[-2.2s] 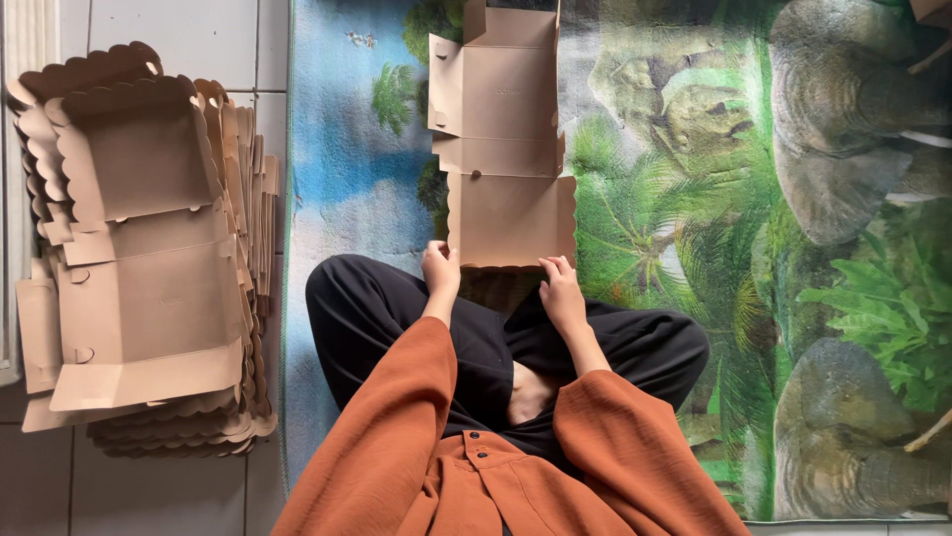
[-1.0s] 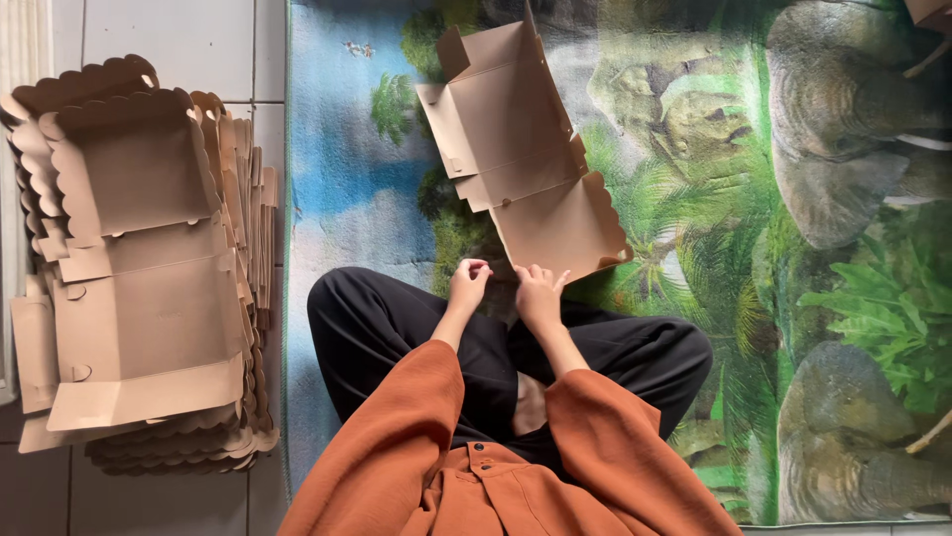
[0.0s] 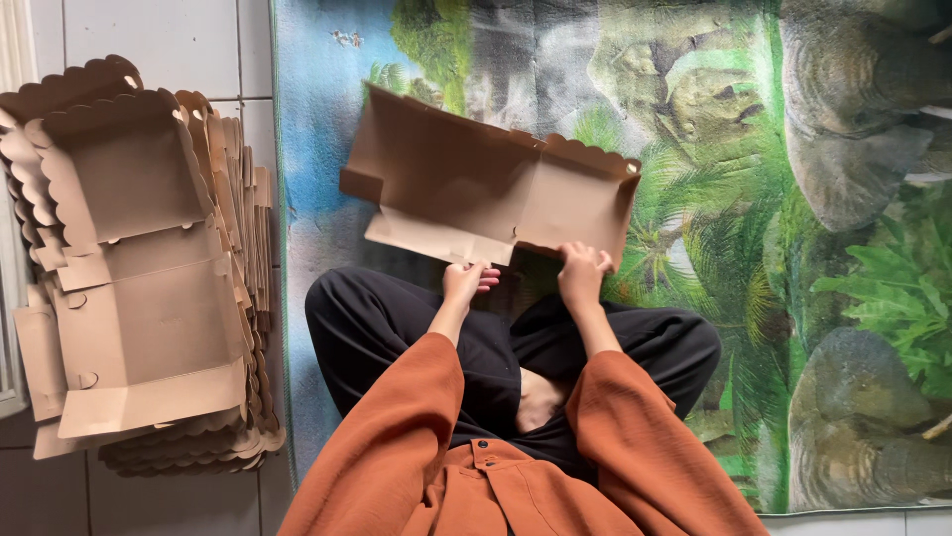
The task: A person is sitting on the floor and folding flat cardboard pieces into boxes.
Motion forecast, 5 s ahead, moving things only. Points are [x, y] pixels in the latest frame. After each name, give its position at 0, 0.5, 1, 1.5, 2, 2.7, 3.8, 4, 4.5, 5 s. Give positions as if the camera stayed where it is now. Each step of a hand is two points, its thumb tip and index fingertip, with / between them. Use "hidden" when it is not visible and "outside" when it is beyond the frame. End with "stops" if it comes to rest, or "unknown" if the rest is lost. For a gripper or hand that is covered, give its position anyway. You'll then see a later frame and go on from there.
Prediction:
brown cardboard box with scalloped lid: [491, 182] [494, 185] [496, 189] [495, 187] [500, 188] [540, 194] [534, 202] [535, 203] [536, 203] [588, 204]
left hand: [485, 265]/[489, 269] [499, 271]/[505, 284] [544, 269]/[552, 240] [532, 270]/[548, 236] [508, 278]/[514, 244] [478, 272]/[491, 243] [477, 281]/[479, 272] [476, 286]/[478, 276] [487, 280]/[491, 267] [465, 238]/[443, 230]
right hand: [569, 263]/[556, 252] [561, 246]/[557, 241] [568, 283]/[554, 241] [595, 280]/[588, 240] [621, 262]/[614, 245] [592, 259]/[574, 239] [547, 234]/[558, 236] [538, 244]/[551, 235] [548, 279]/[541, 247] [594, 288]/[587, 270]

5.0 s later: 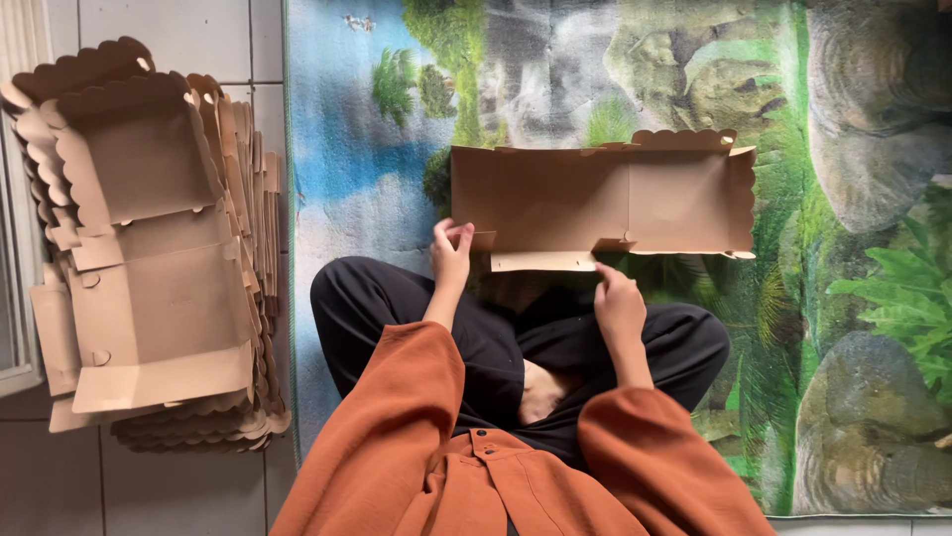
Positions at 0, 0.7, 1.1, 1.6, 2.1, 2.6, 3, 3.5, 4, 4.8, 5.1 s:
brown cardboard box with scalloped lid: [601, 198] [604, 201] [604, 197] [589, 183] [585, 209] [579, 227] [556, 192] [552, 197] [552, 195] [549, 182] [549, 180]
left hand: [474, 228]/[452, 220] [467, 266]/[467, 236] [468, 263]/[468, 238] [499, 277]/[496, 261] [562, 344]/[572, 334] [505, 277]/[479, 244] [476, 265]/[474, 259] [475, 256]/[482, 252] [476, 252]/[481, 255] [485, 264]/[486, 265] [482, 266]/[485, 266]
right hand: [603, 284]/[598, 264] [536, 289]/[520, 235] [554, 291]/[552, 238] [571, 273]/[547, 228] [542, 269]/[604, 238] [602, 306]/[617, 252] [632, 276]/[652, 226] [491, 321]/[493, 313] [523, 304]/[531, 308] [505, 268]/[507, 266] [504, 268]/[505, 267]

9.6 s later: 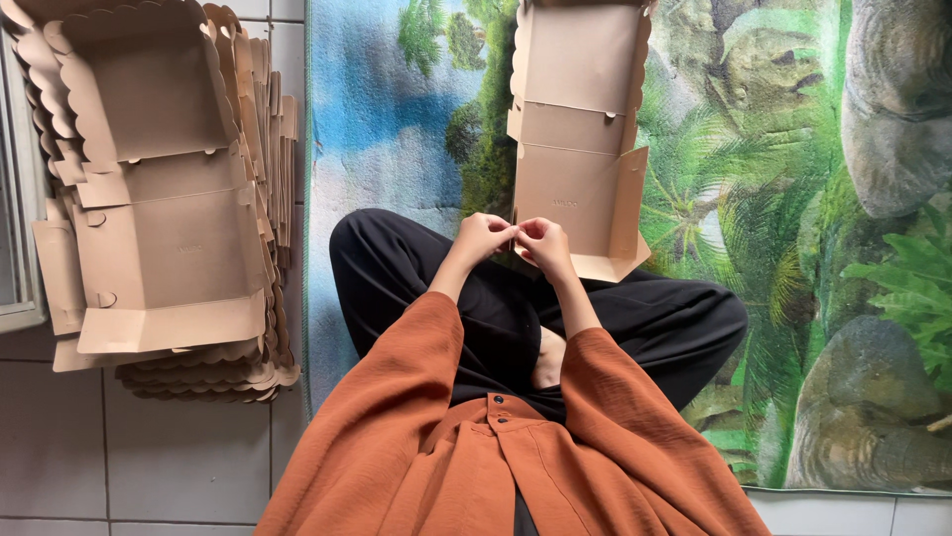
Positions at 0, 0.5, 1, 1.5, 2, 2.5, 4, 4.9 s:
left hand: [518, 232]/[516, 231] [514, 238]/[510, 230] [512, 237]/[496, 226] [497, 231]/[497, 237] [511, 217]/[493, 217] [491, 229]/[490, 227] [581, 276]/[579, 273] [561, 259]/[557, 262]
right hand: [512, 232]/[517, 229] [512, 227]/[511, 224] [605, 246]/[605, 221] [714, 330]/[716, 314] [712, 327]/[714, 313] [707, 324]/[710, 310] [614, 245]/[618, 244] [572, 253]/[574, 255]

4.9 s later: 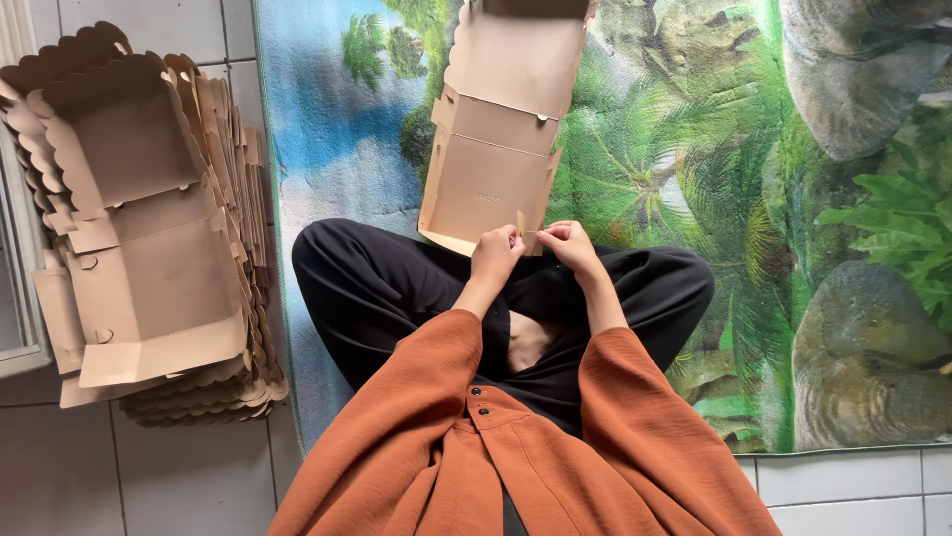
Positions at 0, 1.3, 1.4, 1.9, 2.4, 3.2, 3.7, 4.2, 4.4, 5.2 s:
left hand: [519, 240]/[517, 243] [519, 244]/[515, 244] [520, 246]/[514, 242] [528, 246]/[522, 237] [540, 257]/[530, 240] [524, 238]/[526, 229] [541, 243]/[545, 232] [551, 238]/[550, 233] [550, 238]/[550, 233] [489, 187]/[487, 176]
right hand: [535, 235]/[539, 237] [527, 244]/[535, 244] [528, 243]/[536, 244] [529, 242]/[541, 245] [528, 245]/[541, 245] [534, 231]/[542, 236] [540, 231]/[557, 235] [559, 225]/[571, 233] [553, 239]/[569, 243] [546, 227]/[560, 235]

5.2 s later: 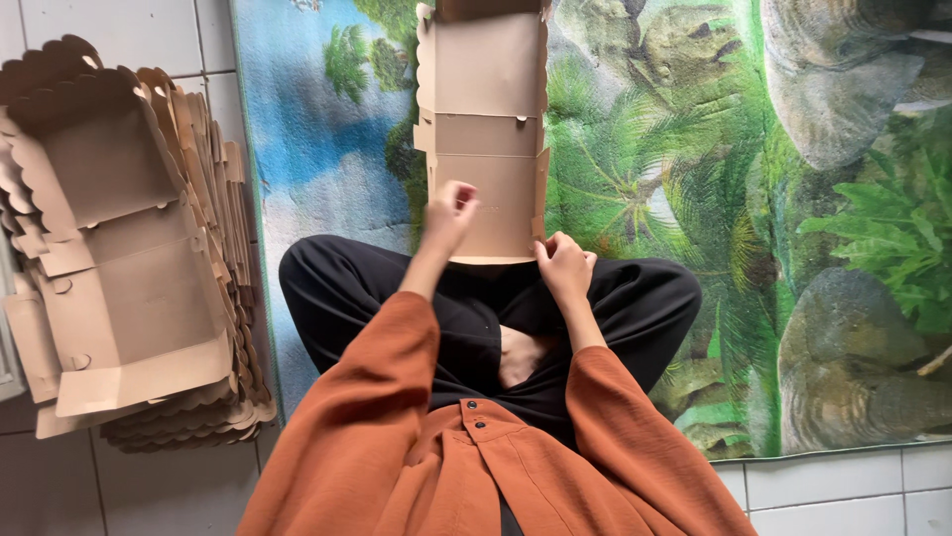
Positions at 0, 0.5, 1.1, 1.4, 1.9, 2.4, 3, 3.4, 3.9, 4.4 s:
left hand: [476, 205]/[474, 194] [449, 228]/[424, 212] [428, 236]/[430, 225] [428, 236]/[433, 227] [431, 238]/[435, 224] [430, 244]/[440, 224] [440, 208]/[424, 192] [443, 205]/[430, 185] [426, 197]/[424, 176] [427, 192]/[422, 175]
right hand: [534, 244]/[547, 251] [531, 243]/[545, 255] [534, 241]/[540, 254] [539, 239]/[538, 248] [538, 239]/[541, 249] [546, 244]/[542, 241] [551, 216]/[555, 199] [431, 162]/[431, 151] [443, 142]/[439, 119] [446, 151]/[445, 139]

